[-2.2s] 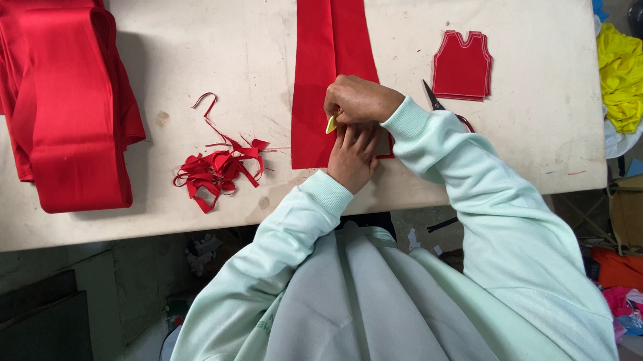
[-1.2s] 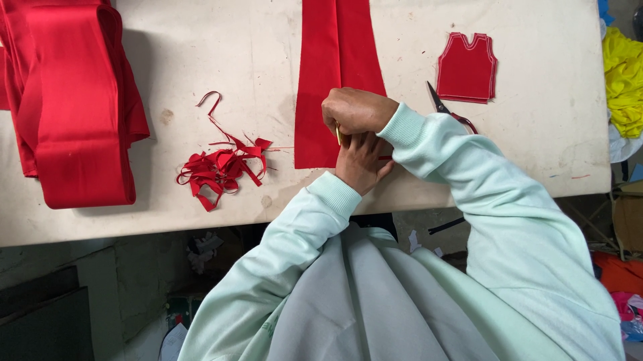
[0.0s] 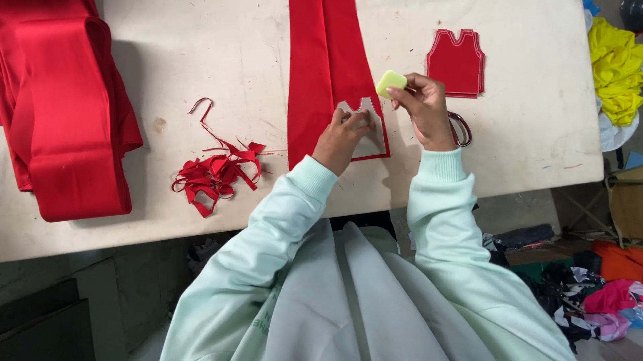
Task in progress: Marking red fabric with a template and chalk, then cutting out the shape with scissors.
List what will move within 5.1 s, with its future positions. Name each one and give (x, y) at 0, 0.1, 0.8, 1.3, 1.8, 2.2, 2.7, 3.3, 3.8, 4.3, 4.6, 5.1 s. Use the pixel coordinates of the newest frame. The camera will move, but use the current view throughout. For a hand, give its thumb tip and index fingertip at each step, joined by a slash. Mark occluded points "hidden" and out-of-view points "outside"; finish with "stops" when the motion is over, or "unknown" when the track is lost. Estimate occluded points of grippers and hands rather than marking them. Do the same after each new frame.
yellow tailor's chalk: (391, 84) (389, 101) (394, 151) (394, 148) (384, 150) (376, 152) (365, 154) (351, 157) (345, 158) (350, 157) (382, 138) (370, 83)
left hand: (349, 129)/(360, 115) (344, 128)/(356, 116) (338, 129)/(359, 114) (341, 133)/(363, 117) (354, 144)/(366, 126) (350, 142)/(364, 128) (350, 139)/(365, 126) (350, 139)/(365, 127) (347, 139)/(365, 127) (342, 143)/(363, 126) (346, 151)/(364, 128) (355, 140)/(362, 129)
right hand: (387, 91)/(389, 85) (385, 110)/(389, 105) (393, 157)/(393, 151) (393, 153)/(392, 148) (384, 153)/(384, 150) (378, 155)/(378, 153) (365, 156)/(365, 154) (346, 157)/(346, 154) (343, 160)/(345, 155) (348, 163)/(355, 163) (374, 144)/(381, 145) (365, 89)/(370, 86)

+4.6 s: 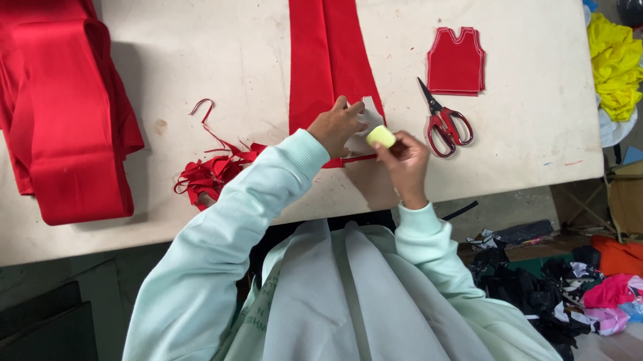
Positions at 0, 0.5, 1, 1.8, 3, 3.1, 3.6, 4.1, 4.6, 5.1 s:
yellow tailor's chalk: (381, 137) (369, 82) (373, 91) (335, 153) (331, 141) (331, 137) (332, 147) (334, 154) (335, 158) (331, 130)
left hand: (345, 151)/(362, 128) (354, 140)/(360, 129) (373, 144)/(365, 123) (410, 162)/(381, 146) (407, 171)/(380, 134) (406, 172)/(380, 133) (405, 170)/(379, 134) (405, 169)/(380, 138) (406, 166)/(382, 141) (407, 170)/(379, 128)
right hand: (373, 144)/(380, 145) (363, 89)/(368, 86) (368, 96)/(372, 98) (340, 143)/(336, 152) (334, 132)/(331, 138) (335, 128)/(332, 134) (333, 137)/(332, 144) (333, 142)/(334, 150) (335, 147)/(335, 154) (335, 127)/(332, 126)

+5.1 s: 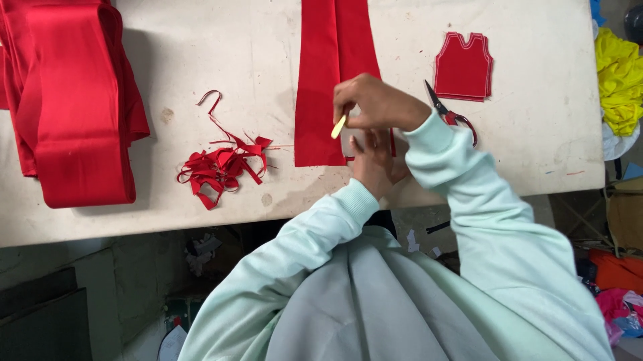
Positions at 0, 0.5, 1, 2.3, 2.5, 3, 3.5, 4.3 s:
yellow tailor's chalk: (339, 126) (396, 107) (402, 122) (413, 154) stops
grey vest-shaped template: (361, 134) (369, 154) (377, 147) (269, 84) stops
red-handled scissors: (447, 115) (447, 115) (447, 115) (447, 115) (453, 108) (452, 113) (448, 122) (370, 178)
left hand: (411, 173)/(385, 129) (377, 198)/(380, 175) (361, 193)/(363, 152) (295, 121)/(282, 94) (327, 132)/(309, 102) (319, 133)/(302, 88) (333, 151)/(335, 137) (340, 159)/(337, 136)
right hand: (342, 124)/(340, 123) (399, 113)/(406, 86) (399, 135)/(415, 111) (417, 160)/(414, 151) (453, 137)/(461, 125) (446, 147)/(459, 125) (432, 157)/(436, 141) (362, 197)/(350, 214)

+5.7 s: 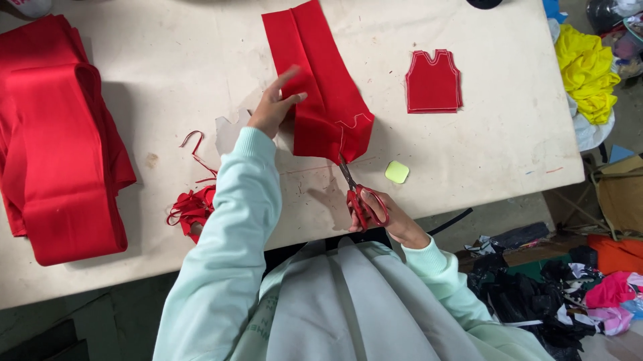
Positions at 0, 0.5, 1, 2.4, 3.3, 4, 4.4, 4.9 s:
long red fabric piece: (320, 85) (310, 74) stops
red-handled scissors: (356, 191) (358, 183) (354, 172) (351, 157) (348, 154) (347, 153) (344, 150) (343, 149)
left hand: (307, 91)/(297, 66) (273, 54)/(263, 9) (286, 89)/(252, 42) (321, 128)/(313, 100) stops
right hand: (362, 187)/(350, 207) (364, 184)/(352, 202) (355, 171)/(353, 191) (351, 159)/(353, 176) (349, 157)/(348, 174) (347, 155)/(348, 172) (345, 153)/(345, 169) (345, 150)/(343, 169)

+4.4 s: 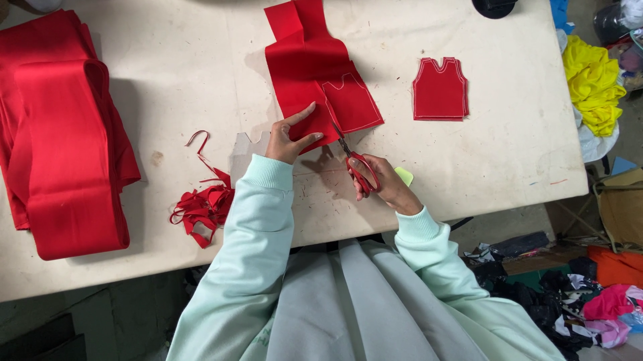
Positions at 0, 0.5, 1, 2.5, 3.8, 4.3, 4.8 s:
red-handled scissors: (350, 154) (348, 153) (347, 150) (345, 149) (343, 145) stops
right hand: (351, 158)/(350, 174) (350, 155)/(348, 174) (348, 150)/(345, 169) (347, 148)/(345, 170) (342, 144)/(340, 164) (343, 139)/(341, 163) (338, 139)/(337, 159)

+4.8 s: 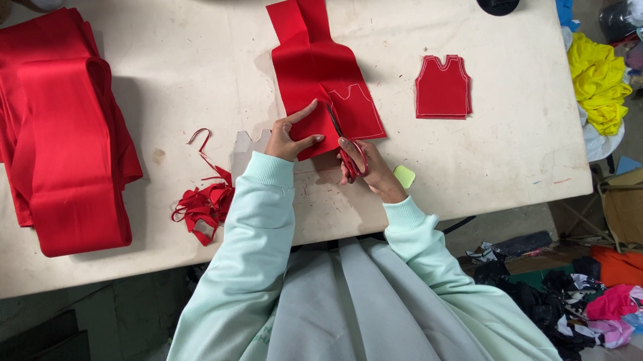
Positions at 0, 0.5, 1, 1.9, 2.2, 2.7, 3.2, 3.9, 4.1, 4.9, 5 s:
red-handled scissors: (343, 141) (348, 155) (346, 152) (344, 148) (342, 146) (341, 145) (340, 142) (340, 142) (339, 142) (377, 136) (381, 115)
left hand: (330, 134)/(320, 99) (325, 128)/(322, 108) (328, 132)/(321, 104) (328, 135)/(321, 102) (328, 136)/(321, 101) (328, 135)/(320, 99) (328, 137)/(319, 98) (329, 138)/(320, 98) (330, 138)/(321, 98) (290, 141)/(281, 103) (290, 141)/(280, 105)
right hand: (340, 137)/(339, 157) (345, 153)/(348, 173) (342, 147)/(342, 174) (339, 139)/(338, 172) (339, 139)/(338, 172) (341, 137)/(335, 169) (339, 138)/(336, 169) (338, 138)/(334, 164) (337, 139)/(336, 162) (357, 154)/(368, 138) (356, 137)/(377, 122)

